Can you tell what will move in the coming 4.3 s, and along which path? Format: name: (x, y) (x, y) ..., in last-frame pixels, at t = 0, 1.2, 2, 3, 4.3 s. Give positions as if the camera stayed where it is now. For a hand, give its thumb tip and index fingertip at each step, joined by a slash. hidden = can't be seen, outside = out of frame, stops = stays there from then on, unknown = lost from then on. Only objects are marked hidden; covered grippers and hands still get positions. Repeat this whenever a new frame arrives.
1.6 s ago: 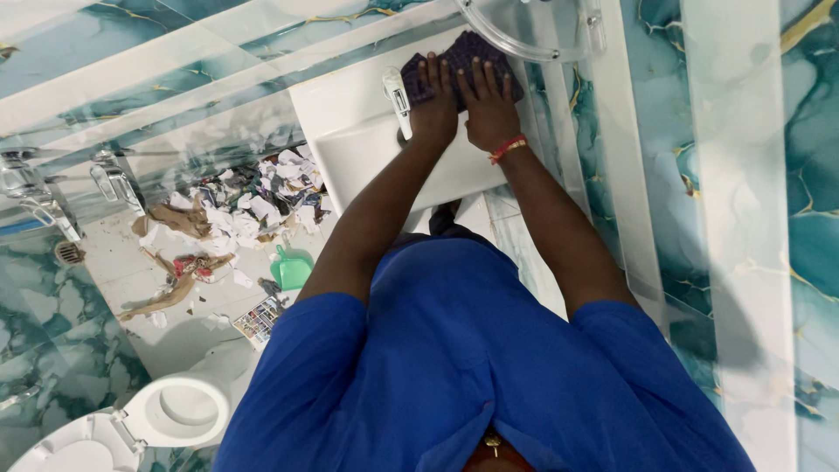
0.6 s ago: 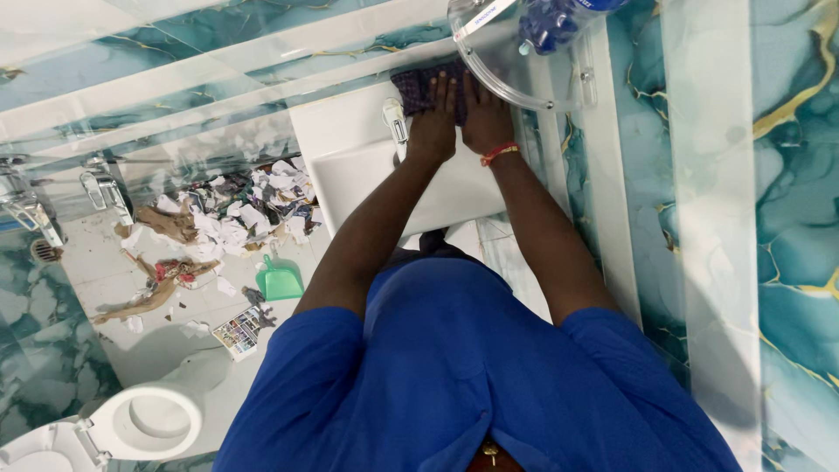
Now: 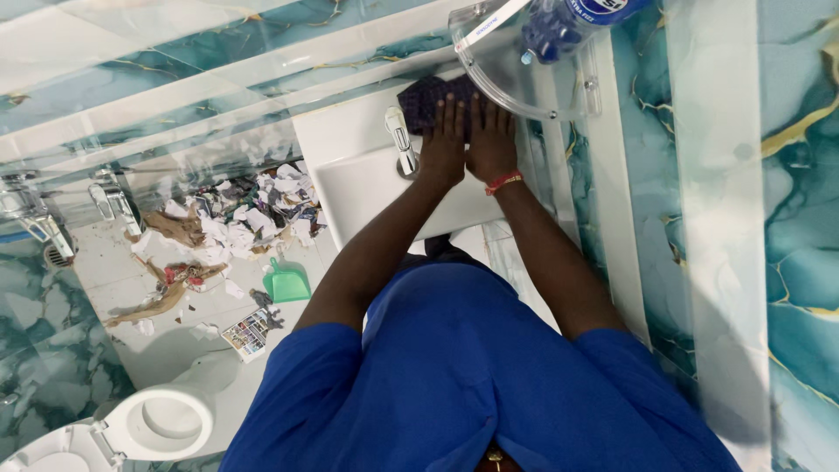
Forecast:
dark purple checkered cloth: (448, 102) (449, 87) (452, 88) (453, 100) (287, 162)
left hand: (456, 150)/(458, 99) (454, 143)/(453, 90) (464, 135)/(460, 82) (458, 135)/(459, 98) (299, 204)/(273, 167)
right hand: (469, 141)/(479, 93) (461, 119)/(465, 74) (469, 123)/(474, 76) (483, 137)/(471, 101) (309, 196)/(296, 155)

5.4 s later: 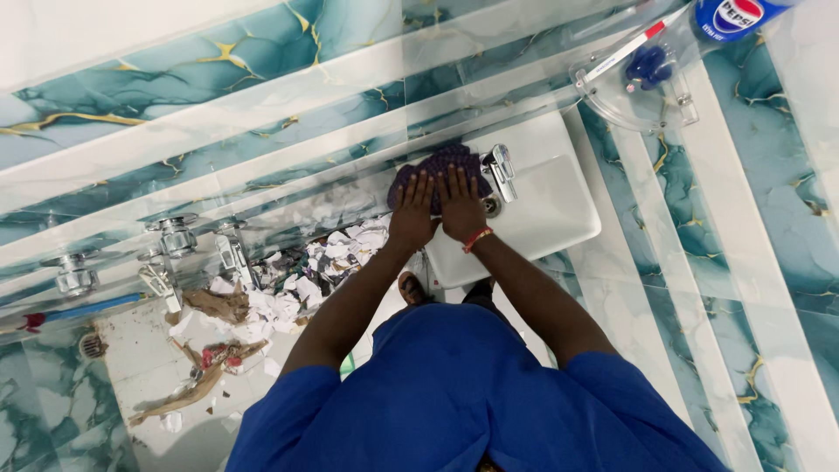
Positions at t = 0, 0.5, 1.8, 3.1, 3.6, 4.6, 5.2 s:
dark purple checkered cloth: (439, 174) (441, 175) (530, 257) (505, 259) (499, 248) (510, 232) (487, 265)
left hand: (441, 220)/(429, 177) (419, 209)/(432, 179) (506, 277)/(505, 236) (510, 292)/(500, 258) (503, 293)/(489, 247) (509, 252)/(502, 227) (478, 288)/(474, 268)
right hand: (445, 211)/(441, 173) (453, 205)/(443, 176) (524, 256)/(514, 216) (519, 286)/(507, 256) (508, 288)/(493, 249) (509, 251)/(507, 224) (478, 294)/(474, 271)

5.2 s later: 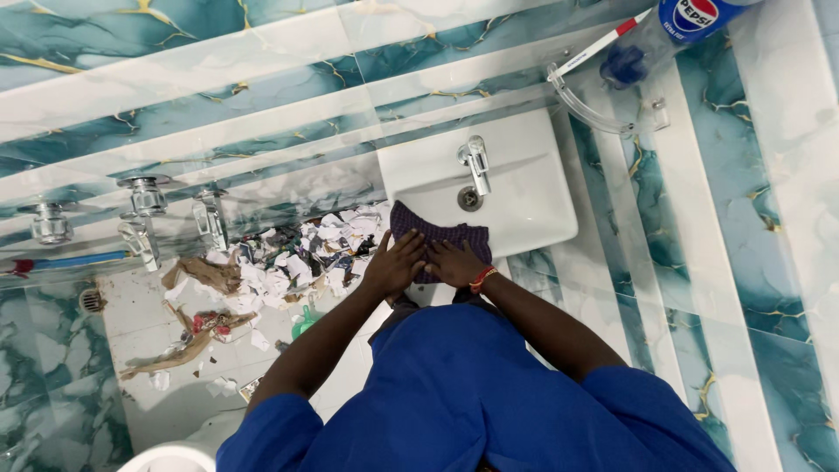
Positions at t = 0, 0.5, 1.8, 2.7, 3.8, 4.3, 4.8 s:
dark purple checkered cloth: (437, 241) (423, 207) (506, 190) (499, 219) (509, 227) (467, 231) (534, 215)
left hand: (423, 262)/(423, 243) (409, 220)/(413, 206) (505, 216)/(503, 196) (498, 234)/(491, 217) (506, 255)/(505, 219) (458, 259)/(459, 229) (529, 247)/(526, 209)
right hand: (425, 269)/(426, 247) (406, 227)/(415, 202) (515, 213)/(515, 193) (499, 231)/(500, 214) (517, 252)/(520, 218) (479, 251)/(472, 230) (553, 236)/(541, 208)

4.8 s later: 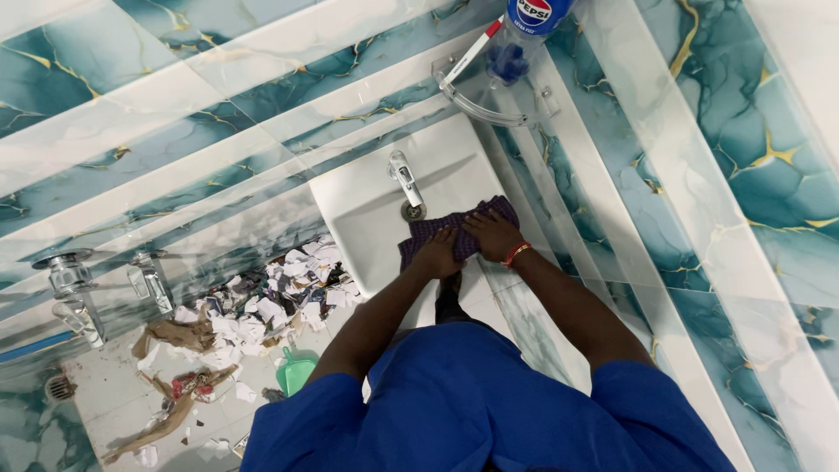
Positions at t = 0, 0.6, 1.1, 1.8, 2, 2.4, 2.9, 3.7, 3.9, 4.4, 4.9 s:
dark purple checkered cloth: (459, 233) (414, 257) (436, 217) (422, 240) (419, 229) (396, 262) (340, 247) (323, 266) (304, 250) (304, 263) (305, 252)
left hand: (462, 266)/(451, 230) (416, 275)/(408, 258) (440, 234)/(432, 210) (420, 253)/(417, 237) (423, 245)/(417, 224) (393, 288)/(389, 268) (327, 261)/(330, 243) (303, 282)/(308, 263) (285, 263)/(293, 244) (287, 290)/(310, 274) (286, 265)/(311, 247)
right hand: (481, 249)/(463, 225) (424, 263)/(423, 252) (442, 226)/(437, 204) (429, 248)/(427, 233) (428, 242)/(423, 218) (401, 279)/(402, 263) (315, 277)/(336, 242) (306, 300)/(324, 267) (291, 276)/(309, 243) (299, 295)/(313, 273) (277, 281)/(309, 254)

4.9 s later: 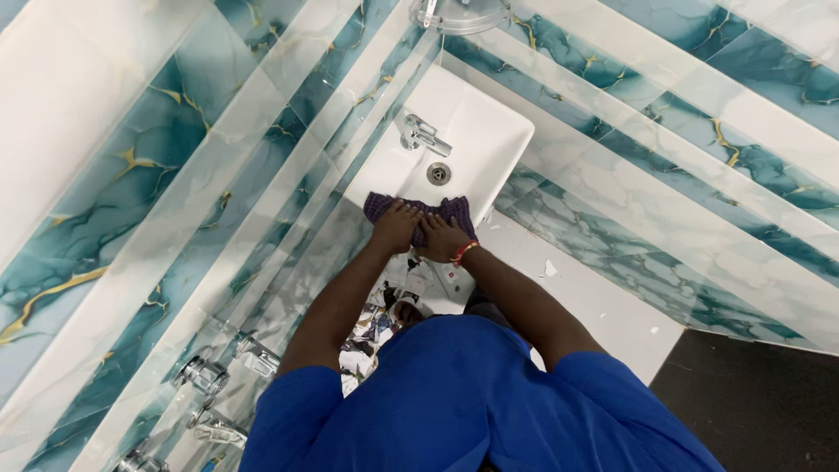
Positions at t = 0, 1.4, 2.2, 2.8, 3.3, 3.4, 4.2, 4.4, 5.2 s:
dark purple checkered cloth: (419, 218) (502, 155) (494, 126) (546, 108) (510, 91) (506, 90) (511, 109) (515, 120) (478, 172)
left hand: (411, 239)/(421, 213) (511, 171)/(499, 159) (515, 139)/(495, 126) (566, 114)/(549, 107) (531, 104)/(510, 89) (532, 107)/(511, 93) (530, 116)/(517, 108) (528, 130)/(515, 124) (486, 185)/(478, 175)
right hand: (414, 252)/(424, 218) (518, 166)/(509, 159) (512, 129)/(495, 118) (571, 109)/(558, 103) (528, 93)/(507, 77) (528, 93)/(507, 80) (532, 112)/(519, 105) (533, 123)/(522, 118) (493, 179)/(487, 173)

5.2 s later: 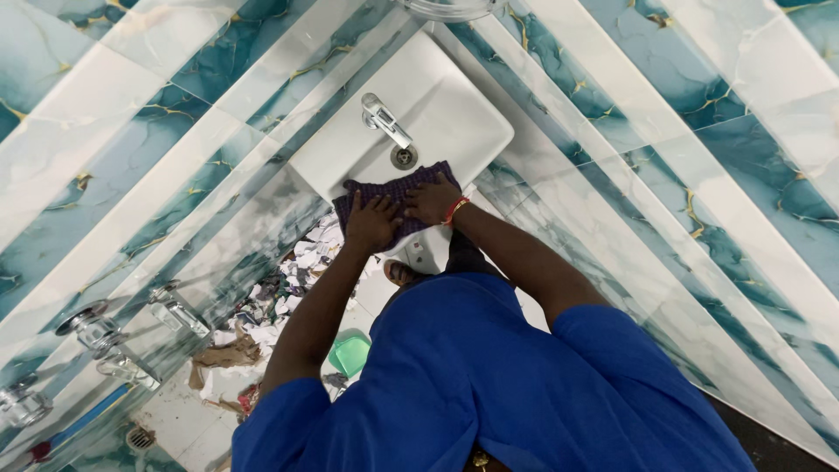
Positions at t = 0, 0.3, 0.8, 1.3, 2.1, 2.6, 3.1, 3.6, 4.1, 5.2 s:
dark purple checkered cloth: (397, 202) (388, 217) (375, 209) (353, 217) (270, 205) (277, 189) (275, 190) (278, 186) (272, 182) (283, 232)
left hand: (400, 220)/(397, 204) (384, 243)/(383, 226) (361, 228)/(359, 210) (337, 241)/(344, 221) (265, 246)/(265, 216) (276, 245)/(271, 201) (296, 246)/(277, 204) (296, 257)/(275, 202) (295, 246)/(278, 201) (282, 265)/(283, 240)
right hand: (409, 215)/(407, 204) (396, 237)/(396, 223) (377, 253)/(376, 214) (365, 259)/(360, 226) (292, 251)/(279, 215) (275, 225)/(279, 189) (284, 204)/(283, 175) (282, 207)/(281, 176) (281, 217)/(286, 182) (310, 248)/(310, 231)

